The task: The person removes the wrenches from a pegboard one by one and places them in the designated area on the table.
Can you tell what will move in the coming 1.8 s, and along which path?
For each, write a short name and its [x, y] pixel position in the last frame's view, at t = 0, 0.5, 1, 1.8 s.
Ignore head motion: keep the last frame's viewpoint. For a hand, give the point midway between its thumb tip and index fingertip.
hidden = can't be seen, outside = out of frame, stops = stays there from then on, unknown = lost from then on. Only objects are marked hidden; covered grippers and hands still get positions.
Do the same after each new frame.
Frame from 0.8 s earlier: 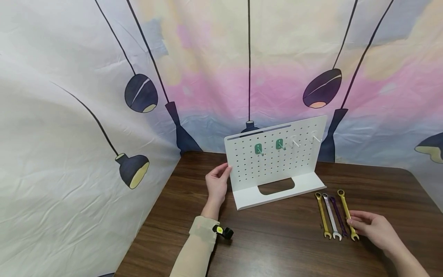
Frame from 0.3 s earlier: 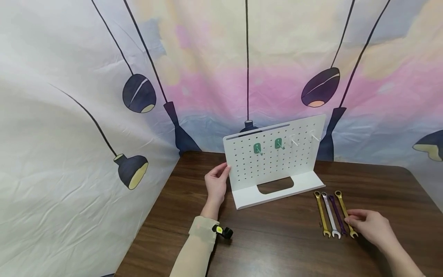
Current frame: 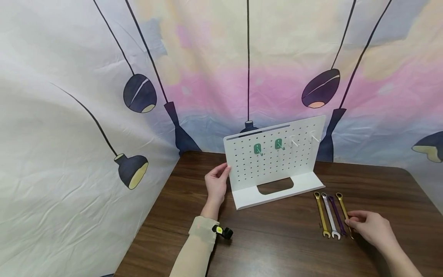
left hand: [224, 165] [224, 165] [214, 163] [215, 183]
right hand: [343, 217] [344, 212] [344, 187] [324, 189]

